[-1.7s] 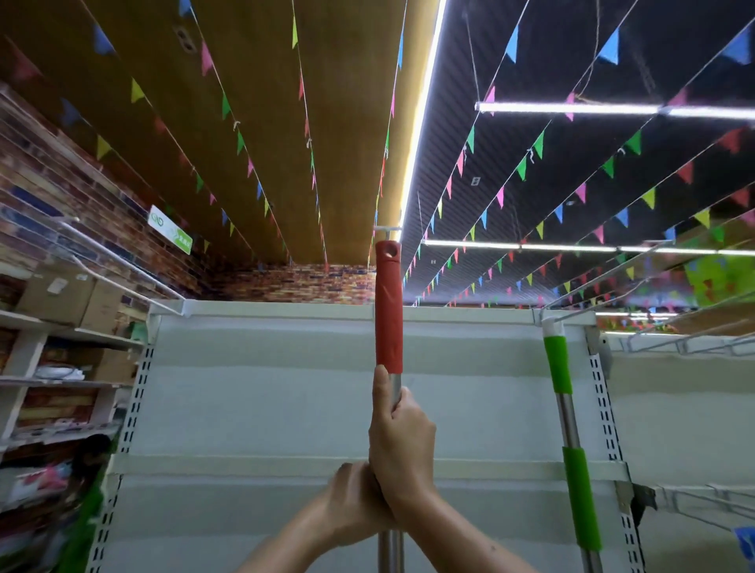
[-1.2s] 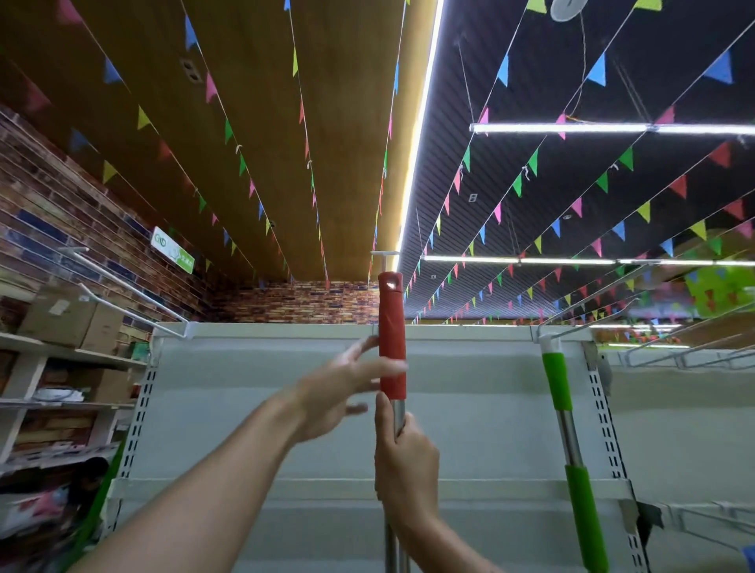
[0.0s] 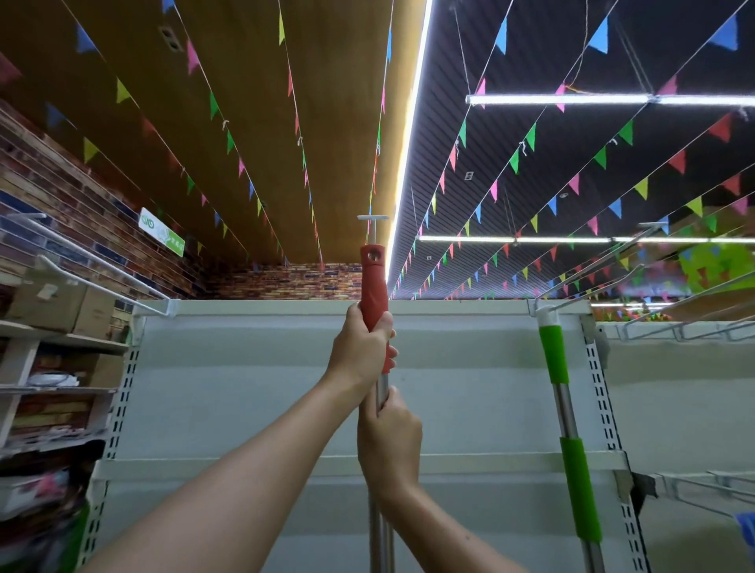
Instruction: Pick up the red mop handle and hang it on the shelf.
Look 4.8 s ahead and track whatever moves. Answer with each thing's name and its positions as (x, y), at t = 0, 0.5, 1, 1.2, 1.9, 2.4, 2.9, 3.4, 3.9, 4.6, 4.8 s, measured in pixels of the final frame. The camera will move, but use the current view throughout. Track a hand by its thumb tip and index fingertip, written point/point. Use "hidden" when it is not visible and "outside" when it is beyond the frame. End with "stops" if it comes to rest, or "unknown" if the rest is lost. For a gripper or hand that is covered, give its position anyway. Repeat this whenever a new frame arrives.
red-handled mop with black foam grip: (379, 408) (376, 424) (378, 430) (379, 442) (378, 454) (377, 454) (375, 468) (375, 465) (375, 469) (375, 453) (376, 453)
left hand: (385, 306)/(381, 304) (384, 312)/(381, 309) (383, 311)/(380, 309) (383, 325)/(383, 324) (384, 328)/(380, 327) (383, 331)/(377, 329) (381, 335)/(376, 334) (381, 338)/(377, 336) (381, 350)/(381, 341) (383, 353)/(368, 347) (383, 354)/(369, 349)
right hand: (367, 374)/(361, 408) (365, 375)/(359, 412) (352, 427)/(358, 435) (359, 496)/(364, 513) (363, 493)/(374, 516) (365, 488)/(373, 511) (363, 486)/(370, 508) (362, 481)/(367, 502) (363, 477)/(367, 496) (363, 471)/(368, 489) (366, 471)/(370, 489)

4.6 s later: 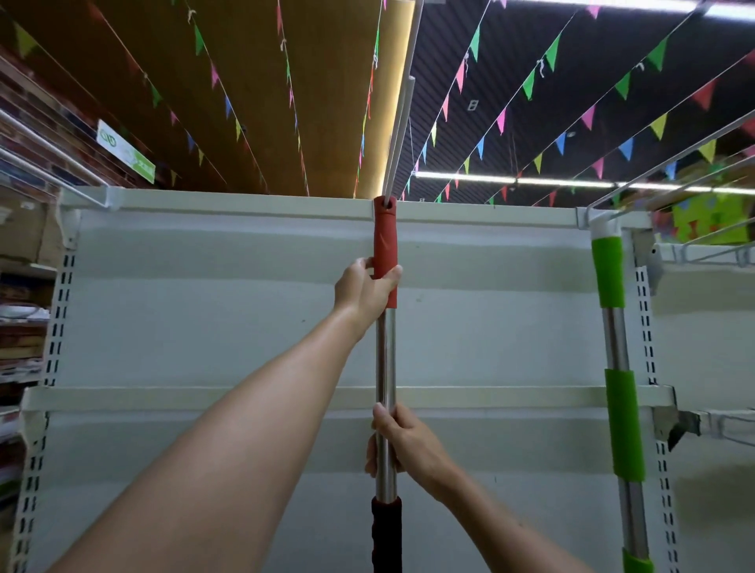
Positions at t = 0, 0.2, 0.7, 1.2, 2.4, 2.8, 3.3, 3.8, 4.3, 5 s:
red-handled mop with black foam grip: (386, 384) (387, 384) (387, 382) (385, 384) (385, 393) (385, 396) (385, 408) (386, 414) (386, 416) (389, 449)
left hand: (398, 262)/(377, 258) (399, 264)/(378, 261) (400, 264)/(376, 260) (400, 266)/(377, 261) (397, 273)/(379, 262) (396, 286)/(381, 264) (396, 293)/(377, 270) (396, 291)/(376, 265) (399, 306)/(385, 288) (436, 407)/(425, 358)
right hand: (371, 404)/(377, 425) (374, 404)/(378, 425) (375, 403)/(375, 426) (374, 403)/(373, 426) (374, 403)/(373, 424) (375, 403)/(371, 426) (372, 404)/(372, 428) (371, 402)/(373, 425) (371, 403)/(375, 423) (436, 465)/(452, 434)

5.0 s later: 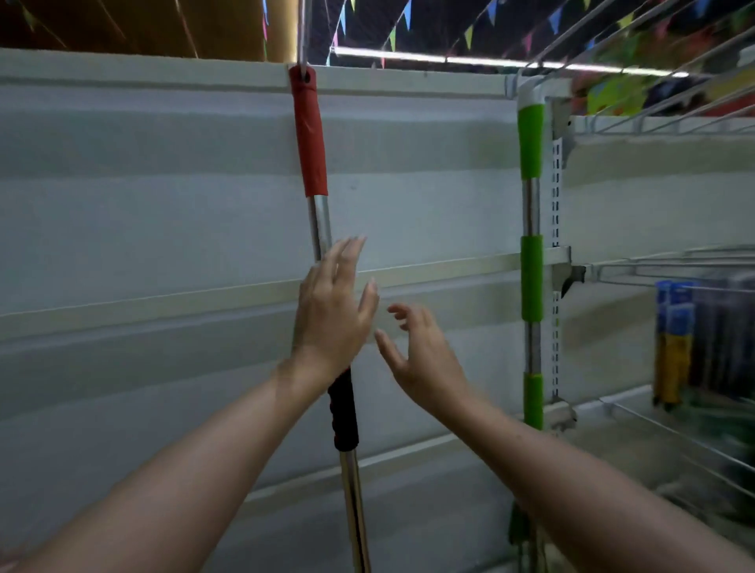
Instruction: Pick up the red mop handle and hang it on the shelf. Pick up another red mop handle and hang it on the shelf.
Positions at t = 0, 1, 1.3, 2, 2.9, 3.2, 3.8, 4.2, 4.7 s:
left hand: (372, 279)/(358, 237) outside outside outside outside outside outside outside outside
right hand: (376, 330)/(388, 304) outside outside outside outside outside outside outside outside

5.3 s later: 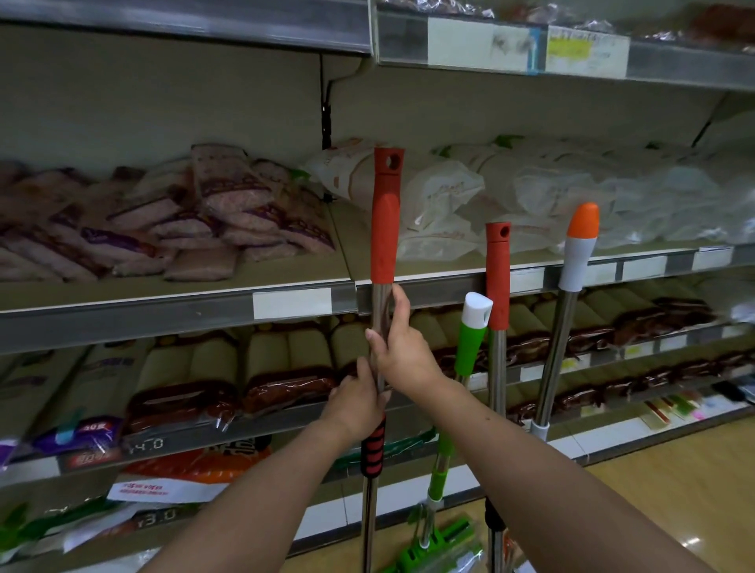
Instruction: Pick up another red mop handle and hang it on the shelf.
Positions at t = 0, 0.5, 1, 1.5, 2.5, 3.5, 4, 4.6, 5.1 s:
red-handled mop with red-and-black striped grip: (377, 364) (376, 372) (343, 411) (105, 491) hidden hidden hidden hidden hidden
left hand: (390, 391)/(381, 361) (384, 410)/(371, 375) (316, 482)/(300, 432) outside unknown
right hand: (368, 329)/(396, 279) (355, 350)/(370, 320) (245, 414)/(276, 392) outside unknown

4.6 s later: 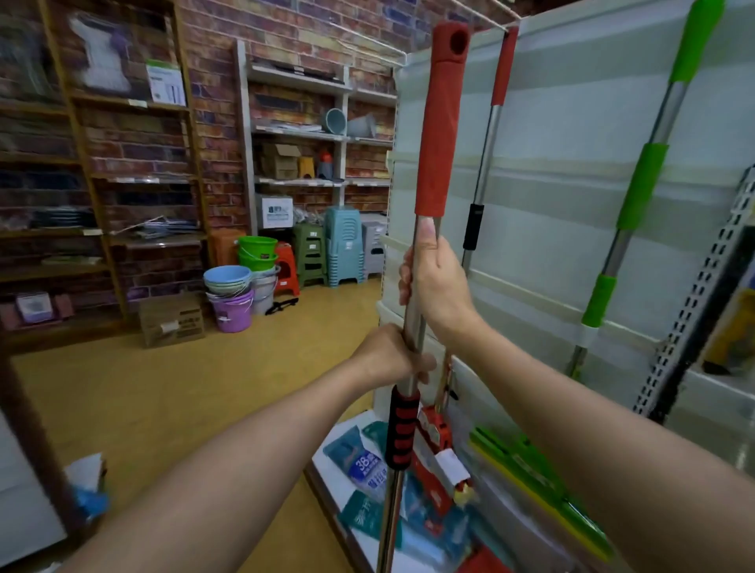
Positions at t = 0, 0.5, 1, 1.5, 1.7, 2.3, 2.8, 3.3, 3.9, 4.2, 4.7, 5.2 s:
red-handled mop with red-and-black striped grip: (416, 307) (395, 255) (412, 219) (436, 201) (445, 188) (448, 159) (453, 134) (460, 127) (447, 115) (447, 116) (444, 118) (445, 124)
left hand: (431, 361)/(427, 372) (422, 278)/(412, 274) (426, 244)/(424, 246) (446, 228)/(446, 233) (455, 222)/(446, 224) (452, 177)/(459, 123) (461, 161)/(457, 96) (466, 161)/(461, 94) (460, 109)/(457, 81) (461, 108)/(458, 82) (458, 113)/(448, 89) (458, 114)/(455, 89)
right hand: (421, 219)/(407, 253) (400, 168)/(397, 196) (399, 151)/(407, 179) (433, 146)/(433, 168) (443, 136)/(446, 160) (449, 110)/(450, 122) (449, 84)/(462, 77) (457, 16)/(483, 5) (438, 4)/outside (440, 4)/outside (437, 12)/outside (436, 15)/(455, 2)

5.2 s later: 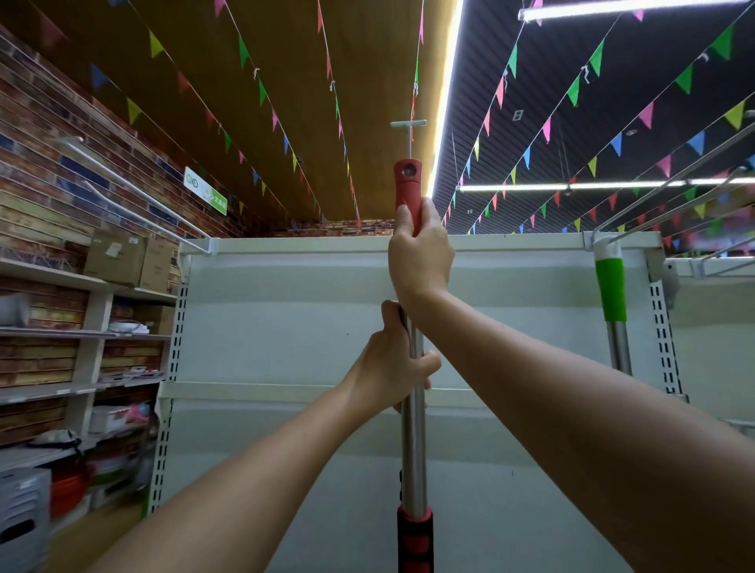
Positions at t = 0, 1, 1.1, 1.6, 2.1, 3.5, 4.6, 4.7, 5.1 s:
red-handled mop with red-and-black striped grip: (413, 364) (411, 376) (411, 380) (408, 378) (411, 372) (406, 363) (420, 374) stops
right hand: (402, 204)/(411, 197) (404, 205)/(406, 201) (398, 207)/(403, 204) (393, 218)/(394, 207) (394, 201)/(395, 199) (404, 170)/(393, 190) (411, 204)/(400, 195) (411, 204)/(398, 196) (400, 190)/(390, 192)

